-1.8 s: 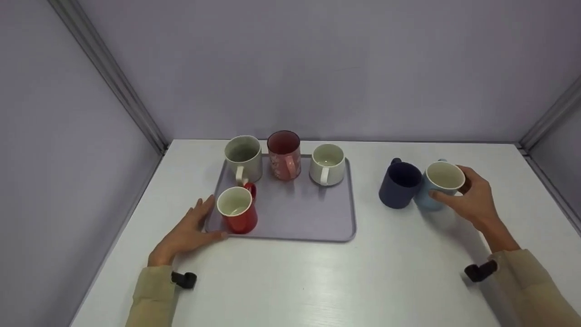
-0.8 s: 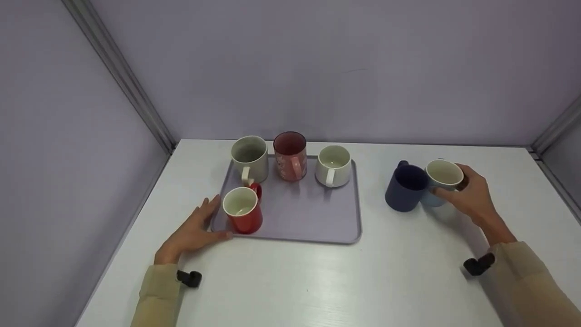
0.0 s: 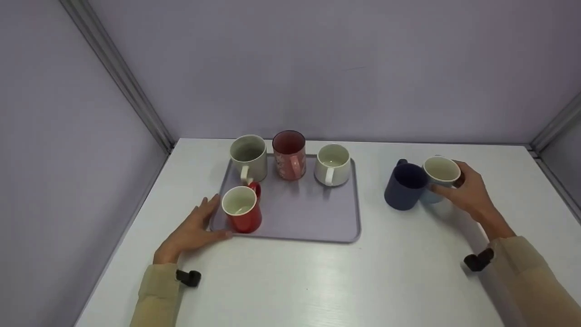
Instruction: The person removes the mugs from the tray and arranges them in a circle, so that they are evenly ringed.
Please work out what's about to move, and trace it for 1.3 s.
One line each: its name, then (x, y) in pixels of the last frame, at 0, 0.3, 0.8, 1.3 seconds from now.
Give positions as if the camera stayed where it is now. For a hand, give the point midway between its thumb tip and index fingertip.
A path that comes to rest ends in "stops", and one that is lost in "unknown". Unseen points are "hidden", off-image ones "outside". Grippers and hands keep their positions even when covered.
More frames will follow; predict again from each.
right hand: (436, 173) (434, 172) (434, 155) (326, 178)

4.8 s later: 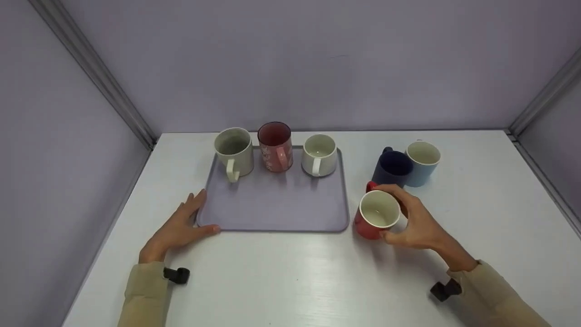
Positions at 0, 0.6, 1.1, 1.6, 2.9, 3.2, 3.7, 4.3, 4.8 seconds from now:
red mug with white interior: (377, 214) (386, 218) (388, 211) (388, 211) (396, 203) stops
right hand: (376, 210) (384, 213) (390, 203) (394, 207) (404, 199) (406, 198) (407, 194) (348, 183) (321, 170)

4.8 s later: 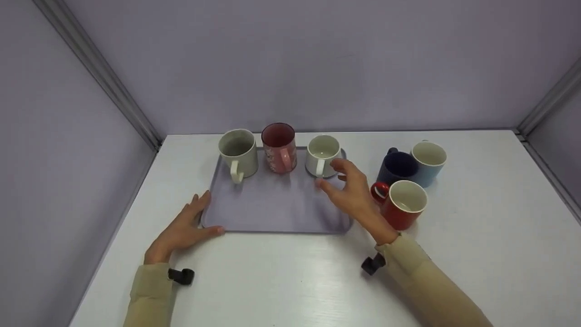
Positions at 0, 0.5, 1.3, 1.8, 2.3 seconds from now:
short white mug: (323, 156) (323, 156) (321, 155) (326, 139) (353, 127)
right hand: (325, 171) (315, 170) (317, 170) (326, 158) (362, 146)

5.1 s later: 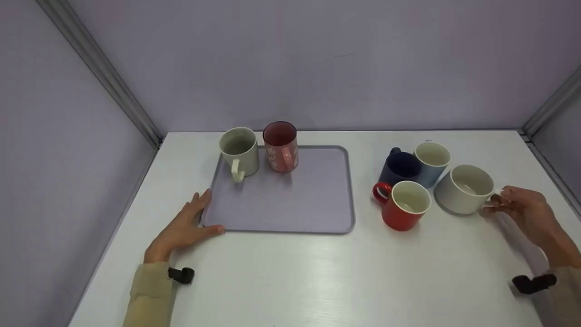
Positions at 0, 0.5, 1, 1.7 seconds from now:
right hand: (501, 200) (495, 197) (494, 185) (501, 163)

